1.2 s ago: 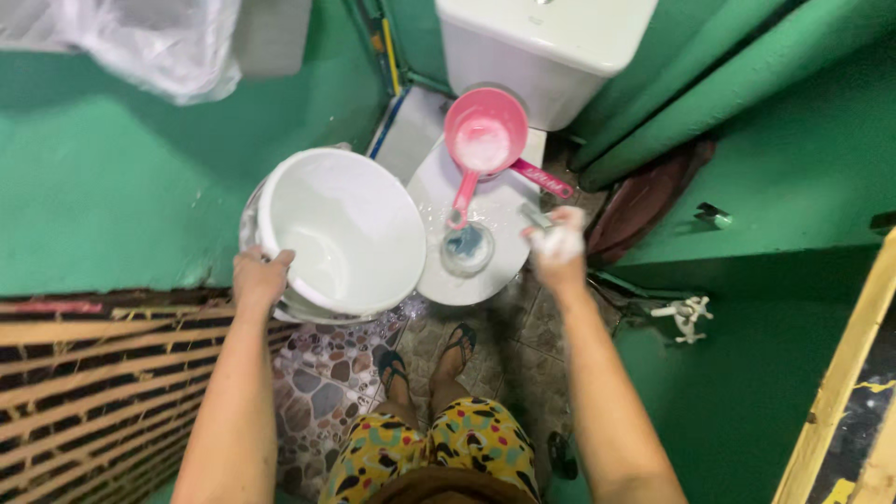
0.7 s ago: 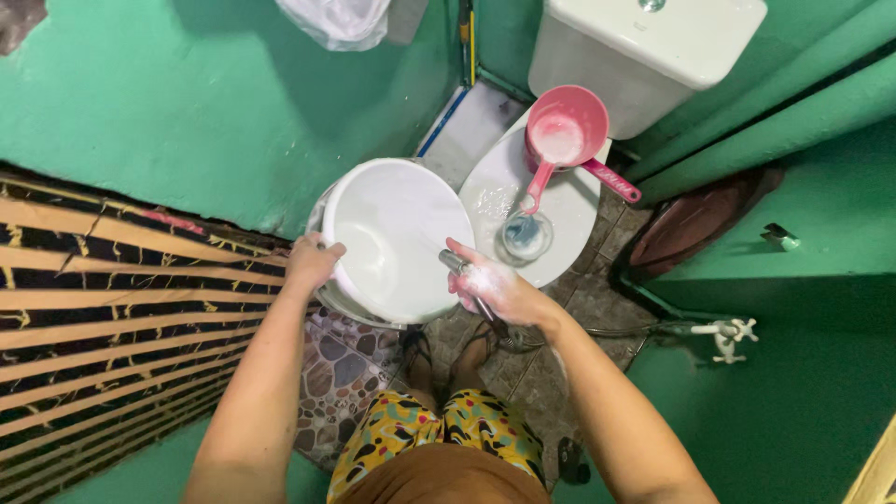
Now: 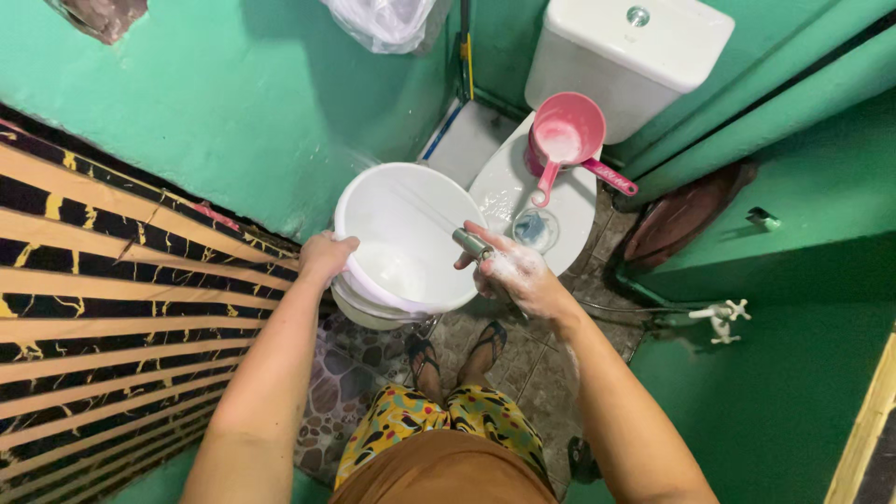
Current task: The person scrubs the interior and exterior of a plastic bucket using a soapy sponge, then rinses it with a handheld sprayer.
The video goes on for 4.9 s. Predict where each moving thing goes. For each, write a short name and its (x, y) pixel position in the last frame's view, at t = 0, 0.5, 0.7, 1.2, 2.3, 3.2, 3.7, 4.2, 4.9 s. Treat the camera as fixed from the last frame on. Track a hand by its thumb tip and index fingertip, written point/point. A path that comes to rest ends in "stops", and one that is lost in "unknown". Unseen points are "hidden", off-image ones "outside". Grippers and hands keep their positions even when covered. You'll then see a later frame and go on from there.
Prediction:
white plastic bucket: (406, 241) (402, 233) (399, 230) (410, 231) (450, 238) (454, 205) (422, 192) (409, 217) (413, 266)
metal handheld sprayer with hose: (482, 255) (498, 254) (499, 252) (525, 233) (577, 206) (525, 245) (491, 263) (489, 262) (466, 304)
left hand: (355, 240)/(343, 241) (358, 245)/(352, 236) (358, 244)/(352, 236) (363, 258)/(351, 245) (399, 231)/(391, 219) (422, 190)/(422, 194) (411, 208)/(407, 207) (402, 251)/(387, 247) (403, 298)/(393, 291)
right hand: (482, 265)/(466, 226) (497, 259)/(492, 225) (497, 259)/(491, 225) (528, 232)/(521, 202) (582, 195)/(569, 179) (531, 253)/(509, 226) (498, 275)/(487, 250) (485, 271)/(484, 250) (463, 311)/(466, 295)

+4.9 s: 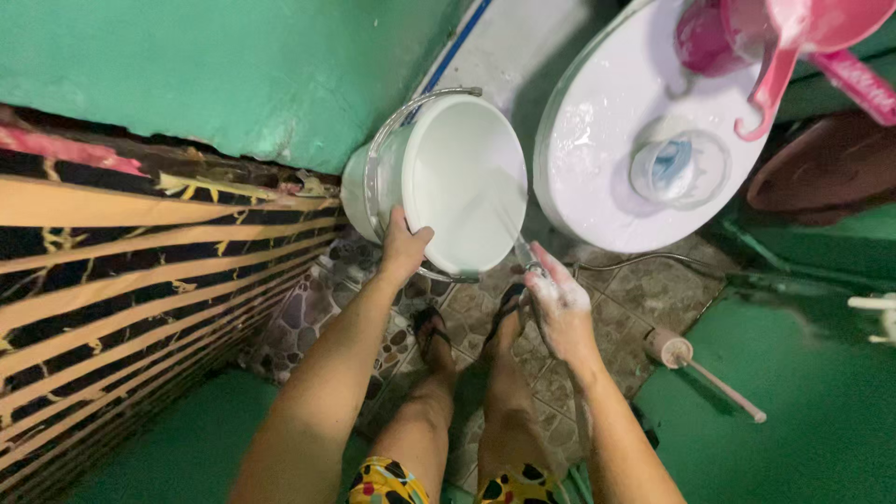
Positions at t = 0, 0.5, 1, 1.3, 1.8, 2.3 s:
white plastic bucket: (448, 185) (454, 218) (457, 224) (453, 232) (466, 255) (452, 271)
metal handheld sprayer with hose: (531, 265) (551, 316) (534, 358) (510, 357) (488, 366) (481, 344)
left hand: (429, 230)/(415, 216) (435, 261)/(425, 242) (421, 277)/(407, 260) (405, 289)/(393, 271) (409, 307)/(405, 294) (387, 305)/(383, 296)
right hand: (527, 277)/(531, 248) (551, 321)/(554, 293) (532, 363)/(526, 334) (511, 365)/(504, 335) (490, 379)/(484, 350) (487, 349)/(486, 319)

